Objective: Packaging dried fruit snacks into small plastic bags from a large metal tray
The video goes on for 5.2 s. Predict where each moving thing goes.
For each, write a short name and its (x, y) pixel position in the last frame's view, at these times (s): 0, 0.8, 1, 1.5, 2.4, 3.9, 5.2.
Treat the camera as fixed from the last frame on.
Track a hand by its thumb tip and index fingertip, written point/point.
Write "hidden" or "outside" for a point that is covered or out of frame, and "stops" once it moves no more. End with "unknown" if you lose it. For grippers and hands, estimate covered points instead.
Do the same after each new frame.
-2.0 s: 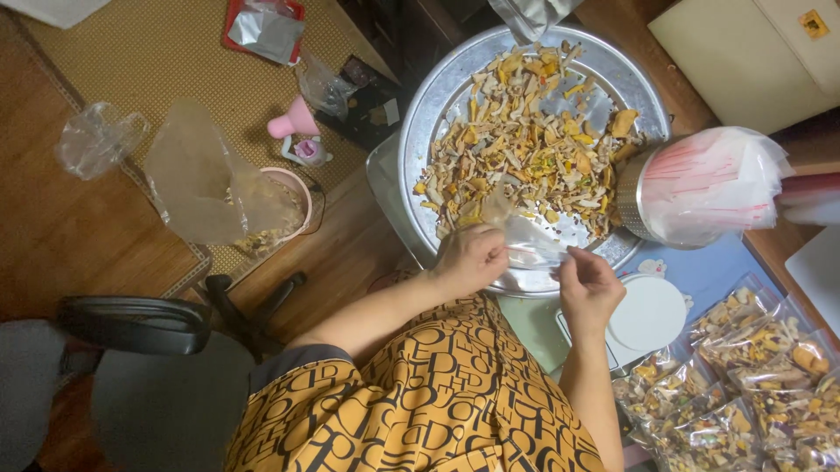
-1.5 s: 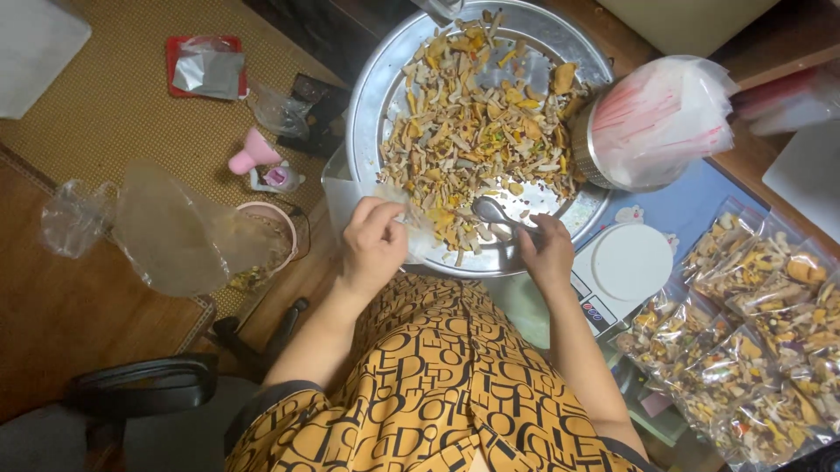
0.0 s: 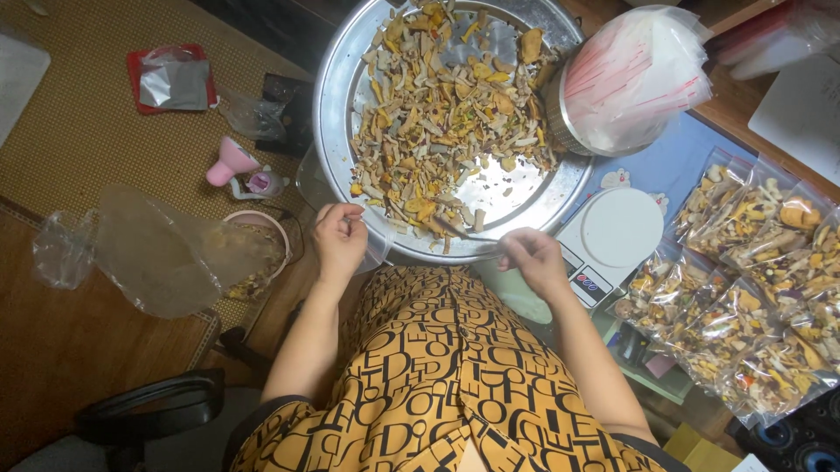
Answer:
small clear plastic zip bag: (367, 244) (381, 253) (393, 250) (421, 225) (430, 220) (411, 227) (432, 229)
metal spoon: (459, 232) (463, 208) (462, 204) (490, 193) (480, 234) (493, 207) (489, 188)
left hand: (354, 224)/(362, 214) (374, 227)/(382, 217) (386, 226)/(394, 214) (415, 212)/(422, 201) (417, 209)/(423, 198) (402, 206)/(402, 191) (428, 200)/(431, 186)
right hand: (507, 238)/(503, 237) (477, 217)/(479, 207) (486, 205)/(488, 201) (523, 196)/(518, 194) (522, 217)/(519, 218) (526, 201)/(519, 198) (519, 186)/(516, 182)

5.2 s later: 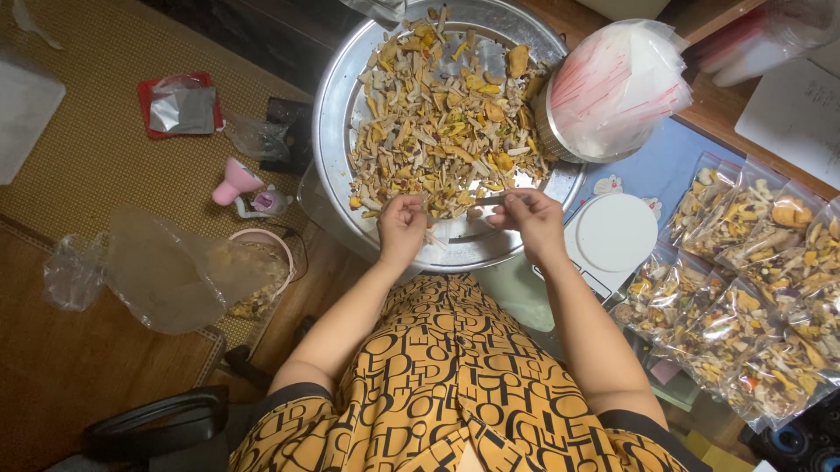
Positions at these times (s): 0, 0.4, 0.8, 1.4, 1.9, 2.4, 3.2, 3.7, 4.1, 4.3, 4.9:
small clear plastic zip bag: (425, 244) (422, 238) (411, 231) (415, 235) (428, 237) (423, 236) (426, 235) (425, 238) (430, 233) (424, 230) (419, 236)
metal spoon: (478, 202) (445, 222) (463, 224) (493, 167) (463, 217) (470, 220) (512, 166) (492, 187) (438, 233) (488, 207) (488, 156)
left hand: (419, 215)/(421, 202) (415, 220)/(416, 205) (398, 222)/(397, 207) (400, 220)/(399, 206) (417, 217)/(417, 204) (413, 226)/(415, 211) (416, 224)/(418, 209) (418, 220)/(420, 206) (424, 224)/(425, 208) (412, 221)/(412, 205) (410, 223)/(410, 206)
right hand: (507, 199)/(504, 195) (470, 239)/(463, 233) (500, 208)/(496, 207) (520, 170)/(519, 167) (492, 220)/(489, 212) (504, 224)/(498, 219) (543, 171)/(542, 166) (530, 185)/(528, 181) (456, 245)/(446, 237) (527, 209)/(519, 204) (525, 150)/(521, 149)

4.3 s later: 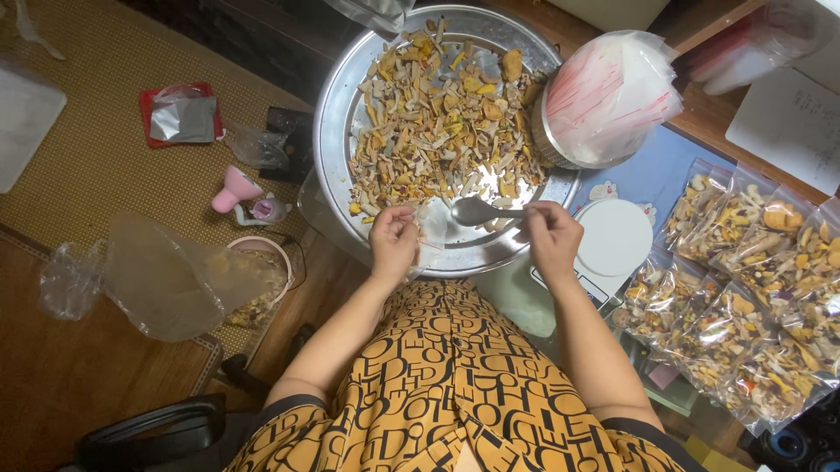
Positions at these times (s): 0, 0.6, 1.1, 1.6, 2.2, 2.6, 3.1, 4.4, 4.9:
small clear plastic zip bag: (425, 236) (421, 241) (425, 242) (419, 241) (415, 240) (418, 240) (424, 238) (514, 250) (625, 253)
metal spoon: (488, 212) (487, 163) (499, 173) (452, 222) (485, 178) (505, 165) (485, 198) hidden hidden
left hand: (413, 227)/(413, 212) (412, 229)/(411, 212) (414, 229)/(414, 214) (410, 229)/(409, 213) (406, 229)/(403, 213) (407, 230)/(405, 214) (417, 221)/(416, 205) (506, 243)/(518, 216) (544, 285)/(557, 259)
right hand: (526, 214)/(519, 209) (523, 157)/(519, 156) (533, 169)/(530, 166) (480, 238)/(471, 228) (518, 173)/(517, 174) (530, 161)/(530, 156) (520, 189)/(516, 184) (522, 270)/(526, 242) (638, 287)/(637, 273)

